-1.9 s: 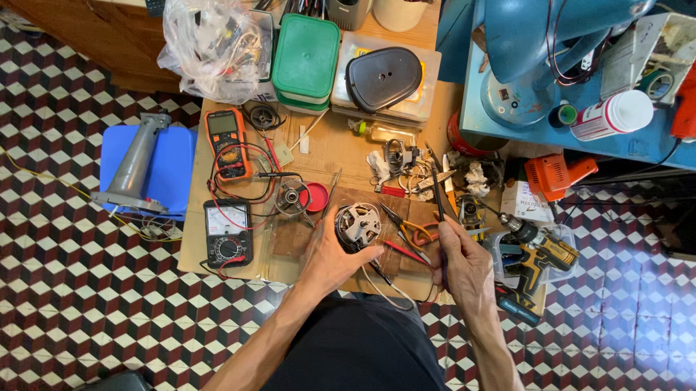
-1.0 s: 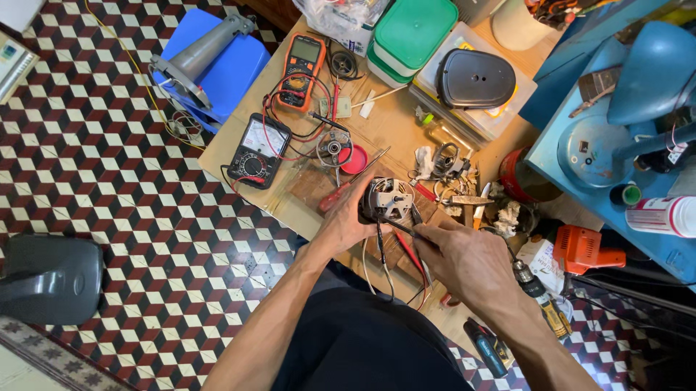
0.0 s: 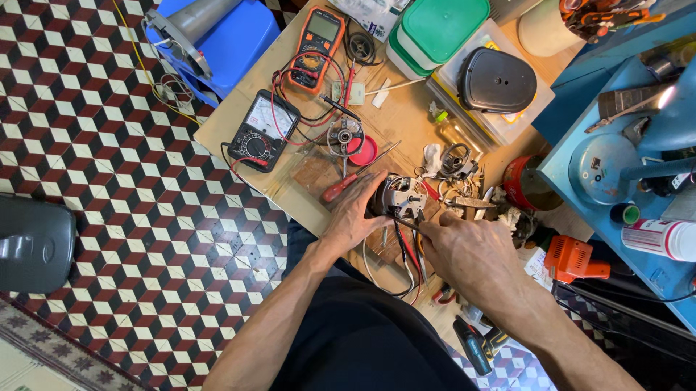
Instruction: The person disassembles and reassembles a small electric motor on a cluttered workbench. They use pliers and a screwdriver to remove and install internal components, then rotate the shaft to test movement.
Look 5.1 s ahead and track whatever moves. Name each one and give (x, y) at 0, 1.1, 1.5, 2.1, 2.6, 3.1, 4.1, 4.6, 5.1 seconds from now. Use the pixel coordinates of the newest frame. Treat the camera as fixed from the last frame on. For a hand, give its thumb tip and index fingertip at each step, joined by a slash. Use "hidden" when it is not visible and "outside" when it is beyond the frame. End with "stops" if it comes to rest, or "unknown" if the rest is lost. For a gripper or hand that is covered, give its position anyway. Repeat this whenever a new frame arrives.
purple-handled screwdriver: (425, 229) (429, 227) (432, 226) (461, 241) (444, 241) (444, 240) (437, 215) (439, 223) (446, 226)
left hand: (392, 224)/(383, 170) (398, 221)/(394, 167) (399, 221)/(396, 167) (395, 222)/(385, 160) (402, 215)/(386, 160) (403, 218)/(387, 162) (404, 217)/(392, 169) (403, 220)/(394, 172) (403, 223)/(392, 175)
right hand: (424, 242)/(429, 231) (449, 240)/(431, 220) (436, 240)/(439, 228) (471, 259)/(478, 245) (454, 256)/(455, 242) (450, 258)/(453, 241) (443, 223)/(457, 224) (456, 229)/(469, 235) (443, 240)/(456, 235)

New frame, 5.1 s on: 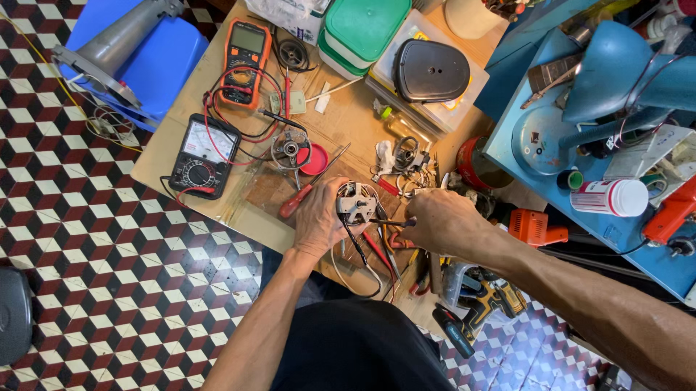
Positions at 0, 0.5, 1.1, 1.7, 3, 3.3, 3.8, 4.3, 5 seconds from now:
purple-handled screwdriver: (405, 223) (406, 204) (392, 188) (401, 187) (401, 193) (406, 191) (405, 190) (388, 199) (385, 201)
left hand: (365, 225)/(344, 180) (364, 223)/(343, 178) (364, 224)/(345, 179) (368, 230)/(347, 180) (371, 234)/(350, 182) (369, 234)/(351, 181) (378, 231)/(341, 175) stops
right hand: (404, 238)/(416, 230) (411, 212)/(412, 199) (416, 207)/(411, 189) (410, 194)/(417, 191) (425, 200)/(427, 201) (412, 196)/(418, 198) (417, 195)/(415, 183) (393, 211)/(394, 194) (389, 210)/(390, 200)

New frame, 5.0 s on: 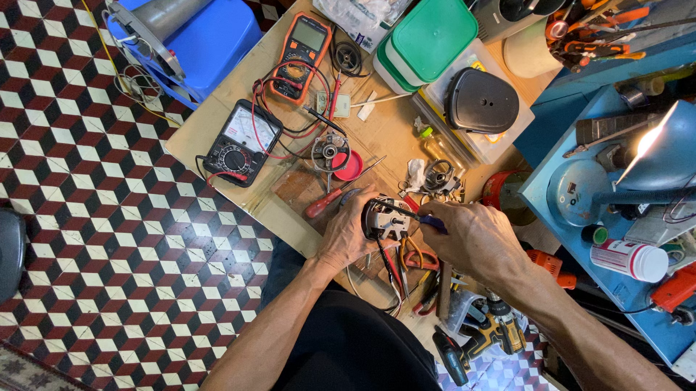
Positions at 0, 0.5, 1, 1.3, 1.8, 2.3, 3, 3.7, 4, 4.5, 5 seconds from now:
small electric motor with shaft and wires: (385, 219) (384, 219) (385, 217) (381, 215) (384, 215) (383, 213) (385, 215) (387, 215) (393, 216) (392, 213) (381, 204)
purple-handled screwdriver: (419, 217) (421, 216) (420, 211) (399, 199) (405, 198) (403, 192) (400, 190) (416, 251) (404, 259) stops
yellow-handled needle-nose pliers: (408, 241) (408, 241) (408, 241) (408, 241) (408, 241) (408, 241) (408, 241) (408, 241) (400, 231) (411, 229) (422, 226)
left hand: (396, 244)/(375, 192) (392, 243)/(374, 191) (396, 241)/(375, 189) (393, 244)/(373, 186) (392, 242)/(375, 189) (394, 240)/(379, 194) (394, 240)/(375, 187) (394, 222)/(400, 203) (397, 218)/(403, 205) (395, 213)/(389, 208) (323, 177)/(319, 158)
right hand: (424, 226)/(423, 217) (430, 226)/(427, 214) (427, 221)/(419, 208) (426, 226)/(424, 209) (442, 214)/(420, 186) (419, 201)/(426, 193) (414, 200)/(428, 207) (407, 255)/(412, 256) (397, 245)/(403, 250) (400, 236)/(414, 225) (361, 206)/(409, 196)

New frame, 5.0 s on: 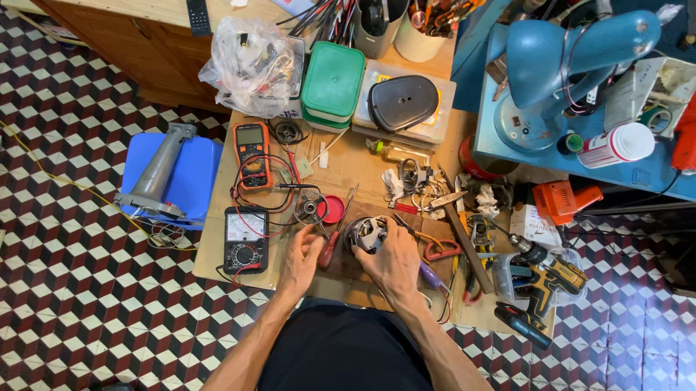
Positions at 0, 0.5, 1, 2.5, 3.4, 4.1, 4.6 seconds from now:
small electric motor with shaft and wires: (369, 235) (424, 248) (430, 245) (373, 203) (378, 221) (378, 227) (380, 238)
yellow-handled needle-nose pliers: (412, 231) hidden hidden (418, 229) (435, 228) (432, 233) (446, 234)
left hand: (320, 240)/(311, 225) (370, 241)/(376, 232) (375, 239)/(375, 234) (385, 210)/(361, 186) (402, 241)/(369, 197) (399, 250)/(374, 203) (372, 206)/(389, 220)
right hand: (355, 247)/(386, 214) (431, 253)/(449, 231) (451, 248)/(436, 240) (419, 233)/(416, 229) (436, 231)/(434, 228) (428, 238)/(427, 248) (437, 233)/(442, 235)

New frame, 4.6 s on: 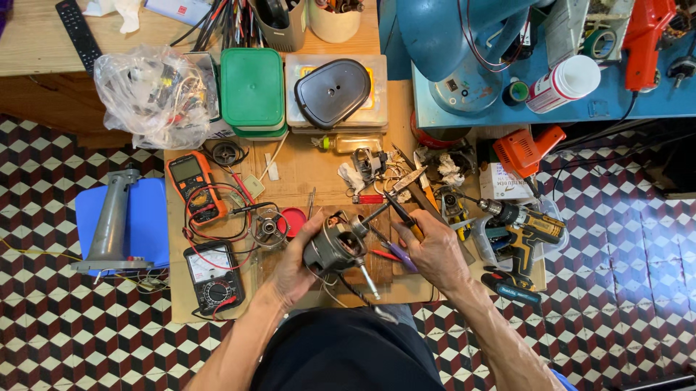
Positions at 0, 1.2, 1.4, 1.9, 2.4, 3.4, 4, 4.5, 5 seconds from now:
small electric motor with shaft and wires: (335, 245) (354, 255) (352, 243) (354, 260) (348, 247) (341, 260) (343, 270) (341, 285) (376, 294)
yellow-handled needle-nose pliers: (408, 219) (420, 218) (428, 220) (425, 223) (419, 223) (427, 203) (407, 205) (455, 200) (381, 222)
left hand: (315, 216)/(343, 222) (327, 233)/(366, 241) (376, 276)/(340, 213) (332, 227)/(371, 248) (375, 280)/(339, 218) (349, 265)/(329, 244) (355, 269)/(330, 256) (304, 277)/(356, 263) (349, 306)/(408, 280)
right hand: (394, 224)/(402, 222) (406, 224)/(417, 227) (415, 227)/(418, 239) (412, 233)/(420, 235) (407, 232)/(413, 242) (429, 225)/(436, 214) (406, 219)/(414, 214) (424, 212)/(439, 208) (382, 222)/(392, 210)

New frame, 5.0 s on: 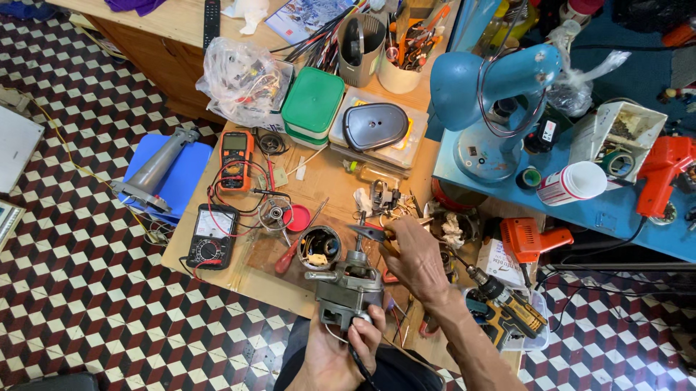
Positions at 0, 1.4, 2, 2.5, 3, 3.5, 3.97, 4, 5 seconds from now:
small electric motor with shaft and wires: (350, 293) (344, 282) (346, 270) (315, 278) (334, 251) (337, 241) (337, 244) (334, 244) (331, 239)
yellow-handled needle-nose pliers: (381, 236) (388, 261) (388, 261) (373, 261) (411, 245) (408, 240) (403, 244) (402, 243) (394, 247)
left hand: (324, 293)/(383, 294) (323, 268)/(341, 260) (352, 291)/(334, 244) (322, 314)/(306, 253) (346, 281)/(330, 226) (350, 268)/(335, 218) (348, 269)/(331, 222) (348, 269)/(331, 222) (345, 257)/(326, 222)
right hand: (381, 234)/(393, 224) (389, 228)/(377, 233) (403, 214)/(380, 230) (376, 268)/(382, 263) (404, 248)/(402, 252) (405, 253)/(406, 240) (407, 251)/(408, 238) (401, 253)/(401, 240) (390, 253)/(393, 236)

